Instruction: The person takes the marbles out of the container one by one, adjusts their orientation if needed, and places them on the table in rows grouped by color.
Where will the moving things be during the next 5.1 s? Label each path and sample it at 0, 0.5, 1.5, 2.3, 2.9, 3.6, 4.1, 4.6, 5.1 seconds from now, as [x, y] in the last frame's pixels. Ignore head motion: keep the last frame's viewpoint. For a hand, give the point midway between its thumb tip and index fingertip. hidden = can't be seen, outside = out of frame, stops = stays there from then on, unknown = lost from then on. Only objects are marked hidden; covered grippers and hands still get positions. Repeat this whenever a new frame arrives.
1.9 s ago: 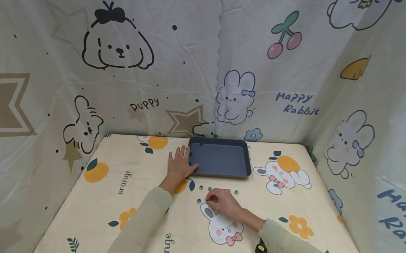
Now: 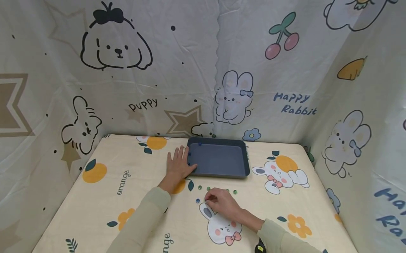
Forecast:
blue glass marble: [200, 144] [200, 144] [200, 144] hidden hidden [210, 153] [211, 170] [215, 189] [214, 197]
right hand: [205, 199] [205, 182] [200, 145] [198, 145] [202, 149] [209, 153] [210, 169] [213, 188] [212, 196]

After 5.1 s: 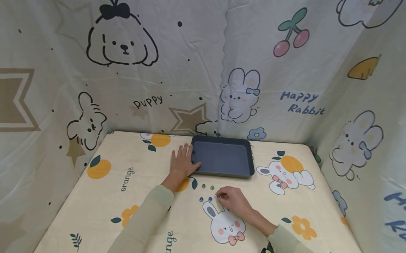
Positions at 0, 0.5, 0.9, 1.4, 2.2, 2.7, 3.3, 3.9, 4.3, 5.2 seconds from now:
blue glass marble: [195, 152] [195, 152] [195, 152] [195, 152] [195, 152] [195, 152] [195, 152] [214, 148] [232, 150] [233, 192]
right hand: [216, 195] [215, 197] [216, 199] [215, 198] [208, 153] [197, 150] [193, 151] [214, 147] [229, 150] [231, 191]

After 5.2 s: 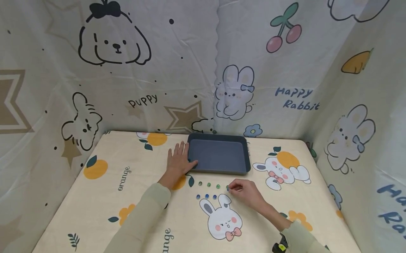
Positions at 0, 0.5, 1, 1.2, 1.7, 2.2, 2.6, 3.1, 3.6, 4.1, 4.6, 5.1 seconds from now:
blue glass marble: [229, 189] [227, 196] stops
right hand: [227, 188] [226, 195] [225, 196] [225, 196] [225, 197] [225, 197] [225, 197] [225, 191] [212, 158] [195, 152] [189, 156] [191, 155]

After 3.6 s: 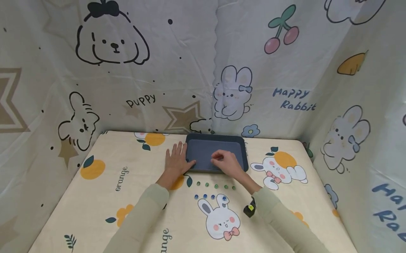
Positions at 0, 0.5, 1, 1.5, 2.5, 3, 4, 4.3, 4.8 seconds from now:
blue glass marble: [188, 153] [188, 153] [188, 153] [188, 154] [220, 148] [232, 161] [234, 197] stops
right hand: [211, 158] [193, 152] [187, 156] [189, 155] [219, 147] [230, 159] [234, 196] stops

